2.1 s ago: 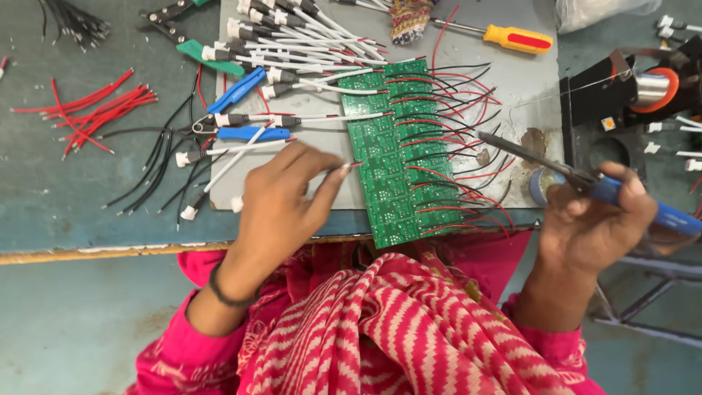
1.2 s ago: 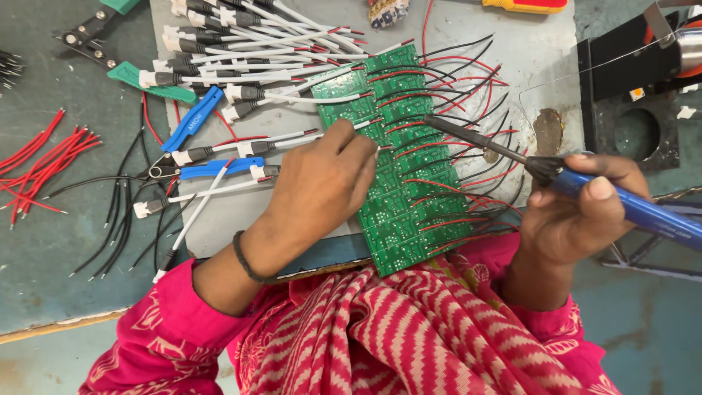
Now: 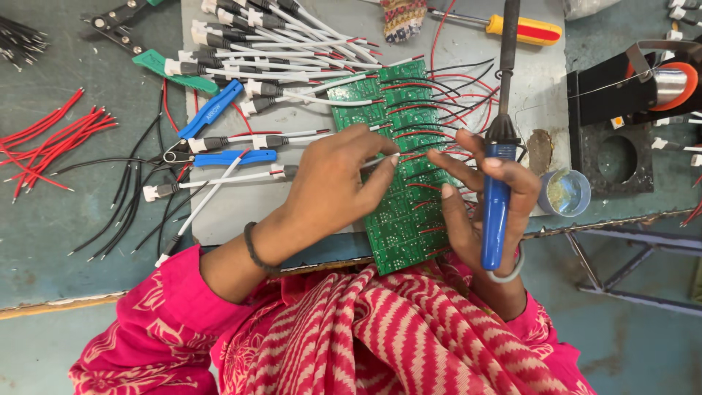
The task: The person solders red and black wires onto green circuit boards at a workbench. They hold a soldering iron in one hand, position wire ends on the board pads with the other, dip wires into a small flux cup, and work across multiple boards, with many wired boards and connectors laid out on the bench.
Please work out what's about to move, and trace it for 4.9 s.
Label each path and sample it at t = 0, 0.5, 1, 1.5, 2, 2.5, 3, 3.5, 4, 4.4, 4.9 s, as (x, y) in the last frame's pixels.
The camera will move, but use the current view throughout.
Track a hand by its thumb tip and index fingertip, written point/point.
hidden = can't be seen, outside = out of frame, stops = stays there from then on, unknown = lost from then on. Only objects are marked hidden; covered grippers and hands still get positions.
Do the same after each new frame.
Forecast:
blue-handled soldering iron: (501, 137) (504, 105) (504, 97) (502, 98) (594, 154) (577, 164) (558, 189) (536, 184) stops
white cable with connector: (335, 168) (355, 173) (374, 173) (368, 190) (329, 172) (327, 175) (333, 177) (338, 175) stops
left hand: (392, 160)/(394, 150) (401, 162)/(398, 160) (403, 162)/(403, 158) (398, 148)/(402, 151) (376, 162)/(373, 154) (375, 161)/(371, 155) (383, 163)/(377, 159) (389, 162)/(379, 158) stops
right hand: (447, 187)/(490, 164) (420, 168)/(498, 124) (421, 154)/(498, 114) (415, 159)/(497, 118) (505, 188)/(592, 180) (554, 203)/(605, 180) (594, 214)/(606, 183) (563, 181)/(570, 176) (547, 175)/(559, 167) (559, 178)/(565, 173) (554, 179)/(566, 171)

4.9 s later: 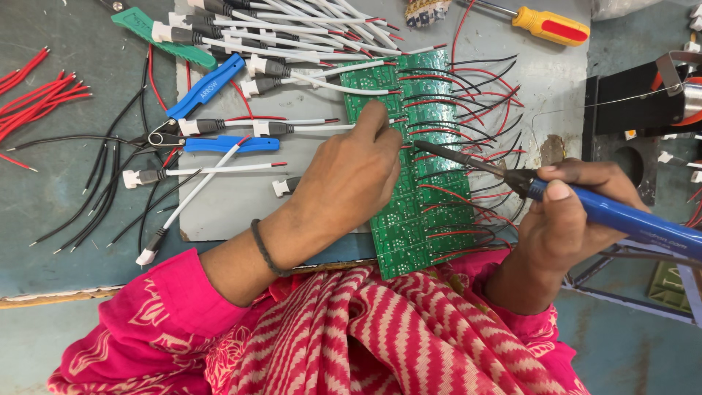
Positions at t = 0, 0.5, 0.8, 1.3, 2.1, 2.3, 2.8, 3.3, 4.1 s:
blue-handled soldering iron: (537, 187) (529, 191) (540, 192) (601, 203) (627, 220) (624, 218) (620, 214) (634, 218) (566, 184)
white cable with connector: (340, 165) (339, 164) (340, 162) (327, 166) (310, 161) (310, 161) (309, 161) (312, 161) (326, 146)
left hand: (393, 158)/(385, 151) (382, 163)/(383, 155) (382, 165)/(384, 158) (375, 160)/(373, 155) (367, 157)/(359, 152) (366, 157)/(358, 152) (367, 158)/(358, 151) (371, 155)/(363, 148) (392, 141)/(375, 133)
right hand: (561, 186)/(571, 178) (553, 191)/(555, 180) (570, 192)/(576, 184) (634, 216)/(636, 211) (650, 222)/(643, 219) (648, 218)/(642, 216) (645, 213)/(641, 213) (668, 221)/(663, 219) (603, 191)/(591, 186)

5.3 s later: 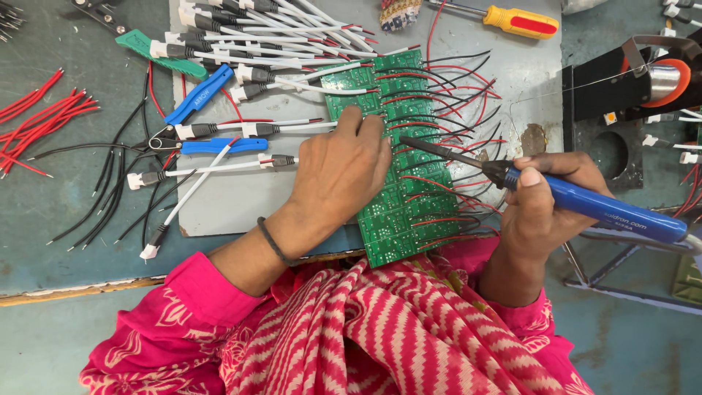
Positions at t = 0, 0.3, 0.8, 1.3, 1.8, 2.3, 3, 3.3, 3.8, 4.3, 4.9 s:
blue-handled soldering iron: (518, 178) (512, 175) (505, 169) (526, 164) (510, 160) (506, 160) (506, 159) (501, 160) (506, 160) (503, 157) (621, 190)
white cable with connector: (326, 155) (325, 155) (325, 156) (325, 154) (325, 151) (323, 151) (324, 150) (322, 150) (320, 151) (321, 150) (302, 147)
left hand: (388, 142)/(370, 136) (387, 144)/(371, 136) (388, 143)/(372, 135) (386, 142)/(372, 134) (386, 143)/(375, 131) (383, 142)/(369, 133) (382, 140)/(370, 132) (380, 141)/(367, 135) (377, 142)/(363, 138) (378, 141)/(363, 136) (369, 140)/(347, 137)
right hand: (533, 171)/(532, 174) (529, 164)/(525, 170) (518, 156)/(517, 163) (551, 154)/(548, 157) (530, 148)/(524, 154) (526, 153)/(524, 146) (526, 149)/(518, 151) (522, 155)/(517, 146) (528, 151)/(519, 155) (524, 149)/(514, 153) (659, 191)/(649, 188)

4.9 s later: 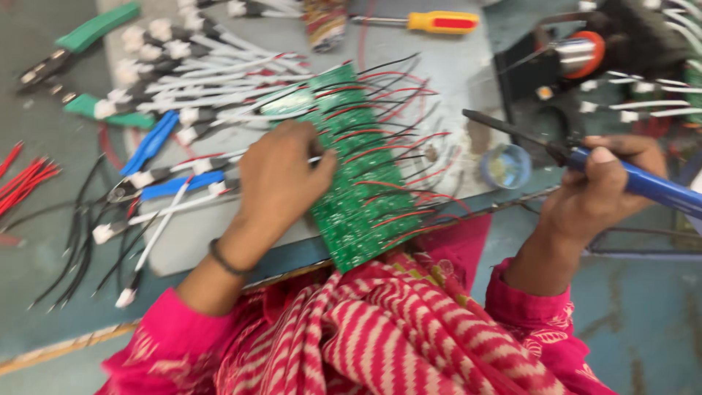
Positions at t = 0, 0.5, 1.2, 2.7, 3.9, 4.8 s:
blue-handled soldering iron: (576, 157) (540, 165) (546, 157) (465, 142) (532, 181) (451, 160)
left hand: (333, 153)/(312, 154) (316, 157)/(296, 158) (312, 157)/(295, 160) (331, 140)/(322, 138) unknown
right hand: (609, 152)/(602, 151) (553, 156)/(552, 154) (563, 148)/(559, 145) (479, 131)/(478, 132) (551, 198)/(549, 168) (468, 171)/(465, 147)

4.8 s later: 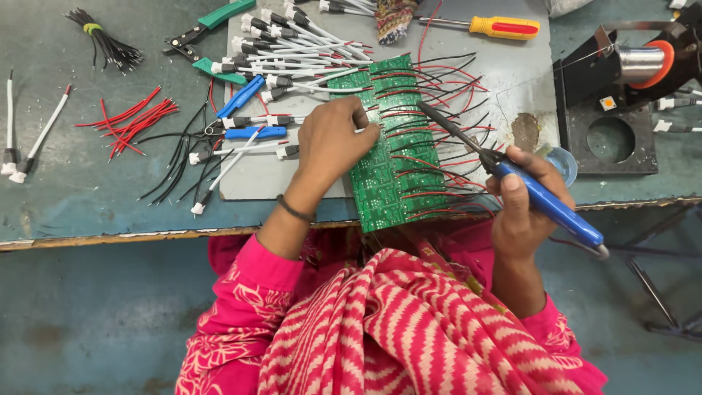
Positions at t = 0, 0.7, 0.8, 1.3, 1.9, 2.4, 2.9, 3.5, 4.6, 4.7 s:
blue-handled soldering iron: (499, 166) (494, 170) (498, 170) (533, 142) (581, 158) (551, 174) (591, 207) (588, 199) (613, 200) (606, 200)
white cable with connector: hidden hidden hidden hidden hidden hidden hidden (326, 23) outside outside
left hand: (374, 127)/(358, 127) (285, 216)/(249, 188) (283, 219)/(253, 187) (301, 214)/(277, 182) (333, 216)/(317, 189) (288, 145)/(283, 131) (348, 75)/(351, 65) (346, 40)/(342, 37) outside outside
right hand: (514, 177)/(517, 156) (500, 203)/(517, 176) (508, 202)/(527, 174) (532, 171)/(563, 144) (564, 181)/(596, 165) (531, 203)/(550, 193) (564, 229)/(581, 223) (560, 220)/(577, 216) (594, 217)/(622, 203) (582, 199)/(605, 184)

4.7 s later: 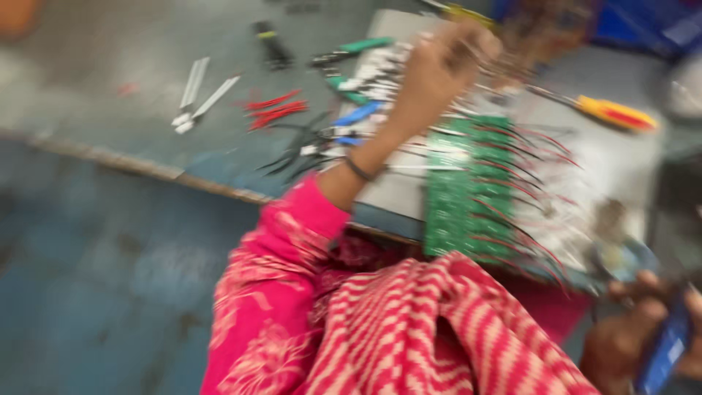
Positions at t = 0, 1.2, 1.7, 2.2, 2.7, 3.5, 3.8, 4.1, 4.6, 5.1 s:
blue-handled soldering iron: (682, 313) hidden (581, 293) (579, 288) (650, 284) (620, 297) stops
white cable with connector: (469, 49) hidden (476, 257) (470, 252) (472, 230) (481, 219) (483, 234) (480, 236) (480, 240) (479, 242)
small blue flux cup: (625, 261) (625, 261) (625, 261) (625, 261) (625, 261) (603, 268) (602, 273) stops
left hand: (484, 53)/(488, 42) (525, 218)/(520, 210) (501, 259)/(501, 253) (497, 253)/(493, 249) (521, 249)/(522, 243) (527, 239)/(521, 231) (530, 259)/(526, 249) (525, 262)/(522, 253) (522, 265)/(524, 256) (521, 264)/(523, 260)
right hand: (653, 301)/(686, 296) (538, 222)/(571, 216) (514, 297)/(568, 305) (516, 295)/(567, 298) (544, 273)/(635, 281) (528, 270)/(603, 292) (525, 277)/(602, 306) stops

